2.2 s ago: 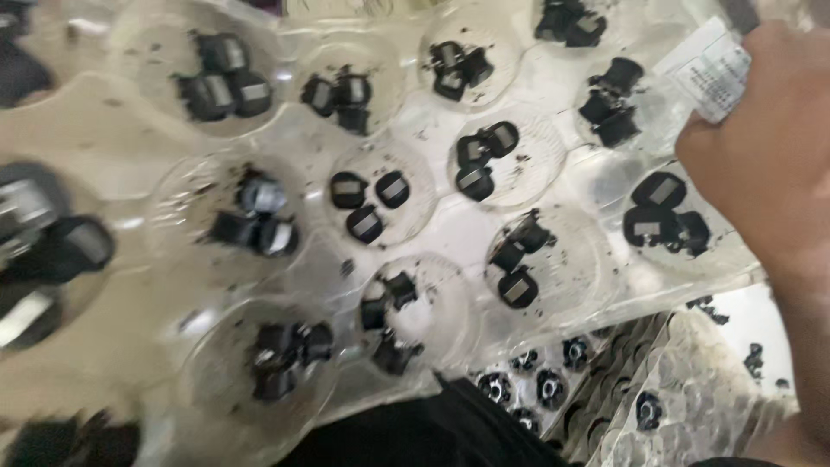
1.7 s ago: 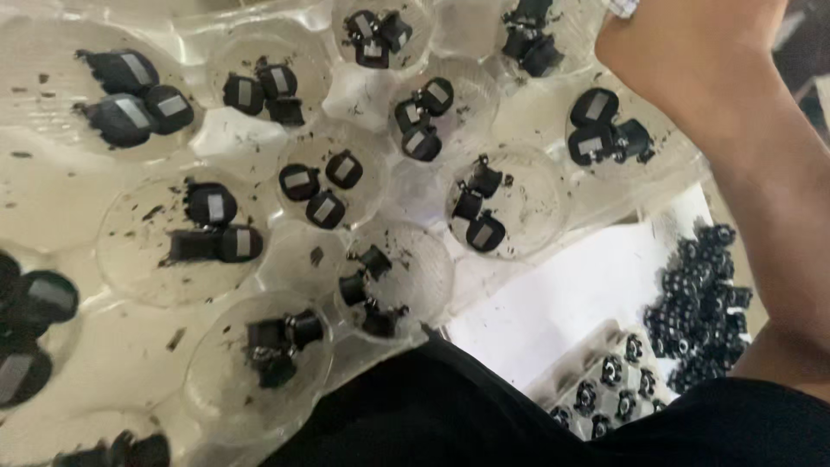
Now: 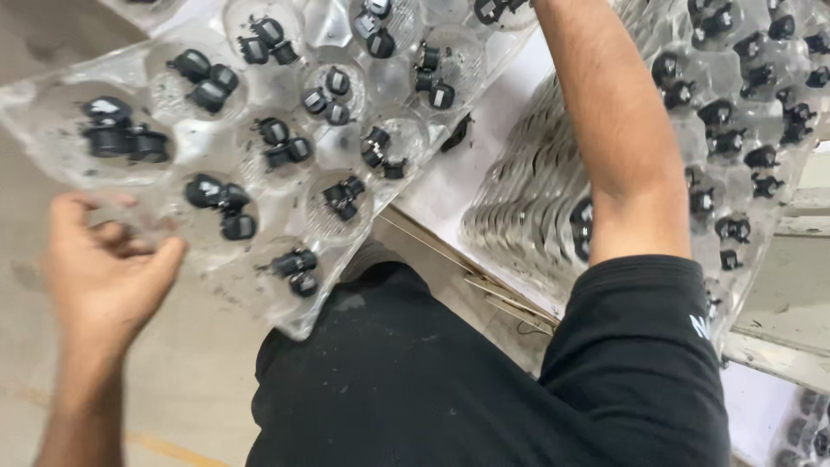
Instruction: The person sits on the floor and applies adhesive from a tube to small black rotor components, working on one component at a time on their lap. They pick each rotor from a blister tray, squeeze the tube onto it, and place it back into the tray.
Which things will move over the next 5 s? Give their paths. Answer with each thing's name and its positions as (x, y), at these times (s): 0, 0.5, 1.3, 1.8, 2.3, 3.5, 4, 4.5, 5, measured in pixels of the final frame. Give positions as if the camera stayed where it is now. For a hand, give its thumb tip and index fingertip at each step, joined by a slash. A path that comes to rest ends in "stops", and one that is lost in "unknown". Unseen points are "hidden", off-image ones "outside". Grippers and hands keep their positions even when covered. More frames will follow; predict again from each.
clear plastic blister tray of rotors: (327, 101) (402, 46) (412, 58) (411, 66) (412, 77) (408, 26) stops
blue and white adhesive tube: hidden hidden (494, 155) (497, 177) (539, 172) (403, 157) (428, 143) (444, 108) (389, 115)
dark crumpled rag: (456, 132) (456, 132) (456, 132) (485, 147) (511, 155) (489, 157) stops
small black rotor component: hidden hidden hidden hidden (288, 125) (294, 88) (302, 64) (323, 27) (325, 17)
left hand: (171, 242)/(117, 212) (311, 166)/(283, 147) (258, 93)/(253, 84) (263, 109)/(263, 102) (262, 113)/(268, 106) (280, 97)/(294, 77) (309, 80)/(321, 52) (335, 39)/outside (333, 31)/outside

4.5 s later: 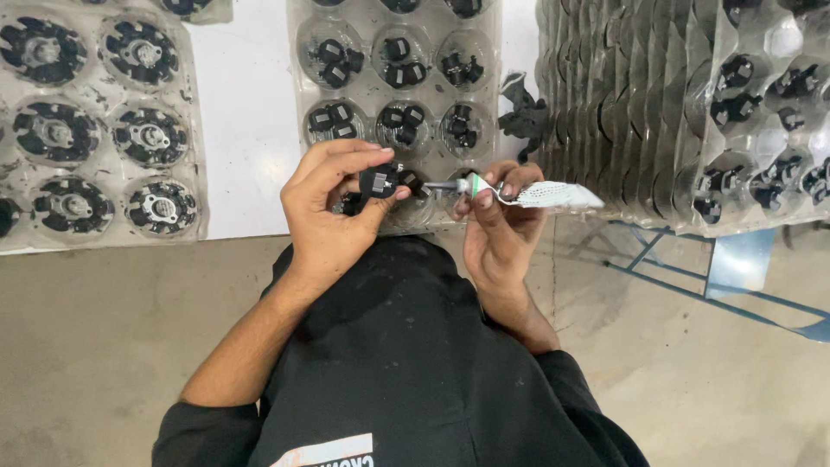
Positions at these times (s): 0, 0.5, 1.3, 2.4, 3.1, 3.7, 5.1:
blue and white adhesive tube: (538, 195) (498, 235) (475, 228) (439, 257) (441, 261) (482, 249) (444, 281)
small black rotor component: (377, 182) (368, 168) (355, 157) (355, 180) (354, 179) (355, 182) (360, 209)
left hand: (398, 187)/(385, 155) (393, 185)/(377, 139) (383, 178)/(364, 128) (383, 199)/(368, 157) (383, 198)/(369, 157) (384, 207)/(369, 157) (355, 219)/(399, 198)
right hand: (482, 197)/(507, 193) (454, 201)/(481, 193) (422, 210)/(458, 209) (397, 250)/(434, 245) (398, 253)/(438, 247) (444, 204)/(483, 205) (413, 275)/(445, 270)

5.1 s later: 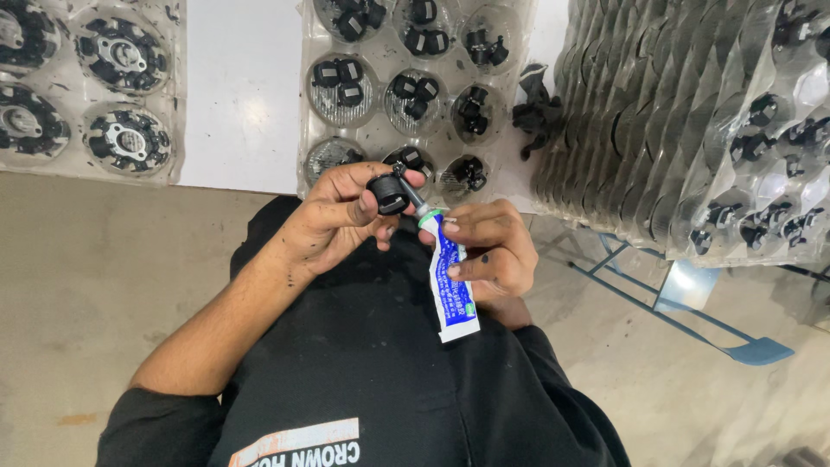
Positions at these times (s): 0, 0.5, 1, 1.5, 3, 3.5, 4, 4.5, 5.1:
blue and white adhesive tube: (450, 276) (516, 239) (554, 220) (575, 205) (624, 280) (621, 285) (615, 283) (612, 276) (570, 228)
small black rotor component: (388, 193) (344, 145) (322, 164) stops
small black rotor component: hidden hidden (338, 174) (338, 174) (519, 211) (530, 209) (521, 204) (515, 201) (457, 216)
left hand: (366, 196)/(412, 179) (351, 164)/(342, 125) (313, 179)/(312, 151) (317, 180)/(311, 166) (526, 214)/(517, 185) (540, 215)/(529, 181) (532, 212)/(522, 177) (525, 211)/(513, 173) (451, 235)/(452, 190)
right hand: (419, 265)/(453, 265) (475, 187)/(498, 186) (513, 179)/(537, 181) (537, 174)/(564, 187) (579, 256)/(626, 261) (578, 261)/(624, 269) (572, 259)/(620, 267) (575, 261)/(614, 259) (528, 205)/(560, 192)

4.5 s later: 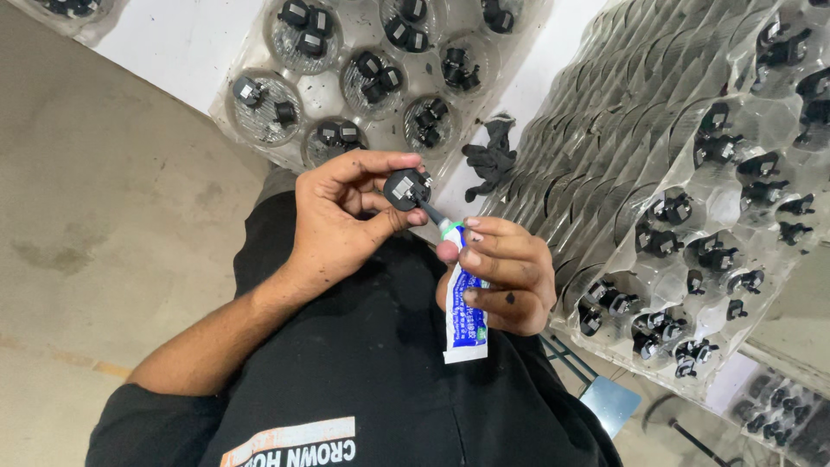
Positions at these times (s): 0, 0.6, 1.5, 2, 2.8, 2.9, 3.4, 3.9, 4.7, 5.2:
blue and white adhesive tube: (464, 296) (449, 238) (259, 265) (229, 250) (361, 237) (370, 239) (417, 243) (424, 262) (375, 307) (365, 297)
small black rotor component: (406, 189) (341, 180) (208, 159) (171, 144) (266, 134) (269, 136) hidden hidden (242, 125) (242, 125)
small black rotor component: (285, 113) (285, 113) (285, 113) (285, 113) (285, 113) (285, 113) (285, 113) (302, 105) (304, 181) (302, 174)
left hand: (416, 208)/(413, 160) (327, 194)/(355, 160) (182, 160)/(266, 159) (154, 138)/(232, 144) (285, 151)/(262, 127) (286, 152)/(263, 128) (295, 144)/(281, 124) (307, 120)/(308, 93) (325, 200)/(324, 153) (324, 195)/(326, 150)
right hand: (433, 265)/(474, 280) (416, 197)/(452, 199) (244, 257)/(273, 257) (209, 186)/(249, 226) (359, 173)/(374, 174) (365, 178)/(378, 178) (394, 187)/(411, 187) (400, 210)/(429, 237) (351, 244)/(385, 294) (318, 242)/(374, 276)

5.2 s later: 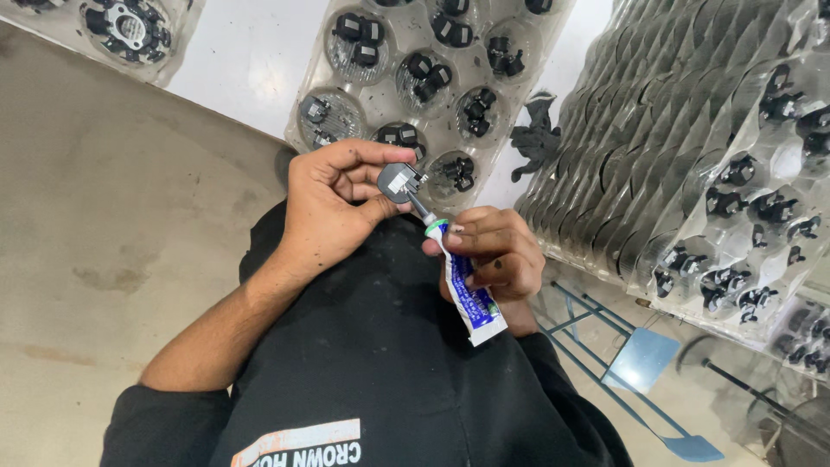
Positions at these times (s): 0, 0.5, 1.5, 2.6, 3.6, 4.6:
blue and white adhesive tube: (468, 285) (463, 267) (482, 269) (494, 267) (504, 242) (517, 243)
small black rotor component: (398, 182) (385, 169) (396, 183) (415, 207) (353, 147) (357, 132)
left hand: (408, 196)/(406, 154) (393, 181)/(395, 141) (393, 200)/(407, 157) (402, 219)/(426, 193) (356, 160)/(346, 131) (380, 65)/(361, 46)
right hand: (416, 241)/(474, 266) (410, 236)/(434, 208) (437, 258)/(440, 228) (435, 237)/(447, 227) (450, 216)/(464, 197) (468, 214)/(483, 194)

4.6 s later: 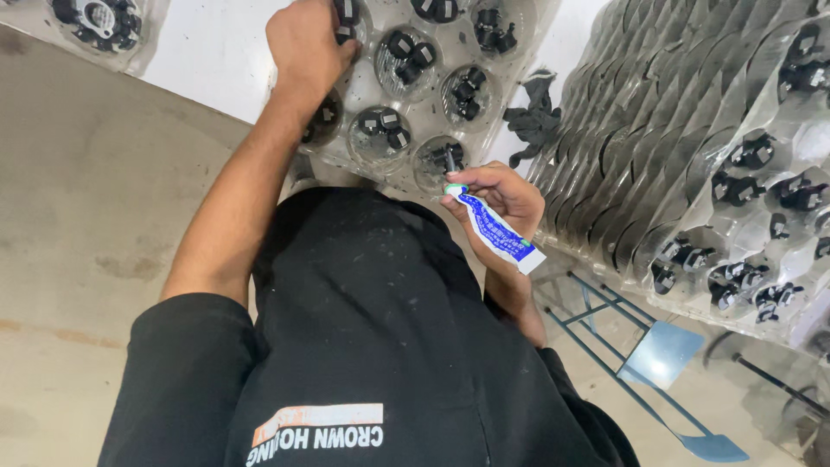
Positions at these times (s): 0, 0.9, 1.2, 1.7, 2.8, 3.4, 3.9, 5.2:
blue and white adhesive tube: (495, 230) (504, 262) (503, 260) (499, 259) (505, 263) (510, 251) (529, 269) (384, 238)
small black rotor component: (344, 34) (416, 155) (415, 155) (415, 157) (425, 184) (417, 180) (333, 47) (326, 41)
small black rotor component: (319, 6) (319, 6) (319, 6) (319, 6) hidden hidden hidden (271, 48)
left hand: (358, 41)/(336, 20) (414, 175)/(418, 120) (414, 173)/(426, 124) (409, 177)/(426, 129) (413, 198)/(441, 171) (401, 186)/(429, 161) (318, 52)/(328, 27) (295, 82)/(283, 31)
right hand: (443, 198)/(458, 176) (451, 218)/(449, 213) (450, 217)/(443, 215) (451, 220)/(439, 214) (461, 216)/(451, 216) (463, 213)/(453, 207) (491, 220)/(491, 208) (353, 188)/(359, 165)

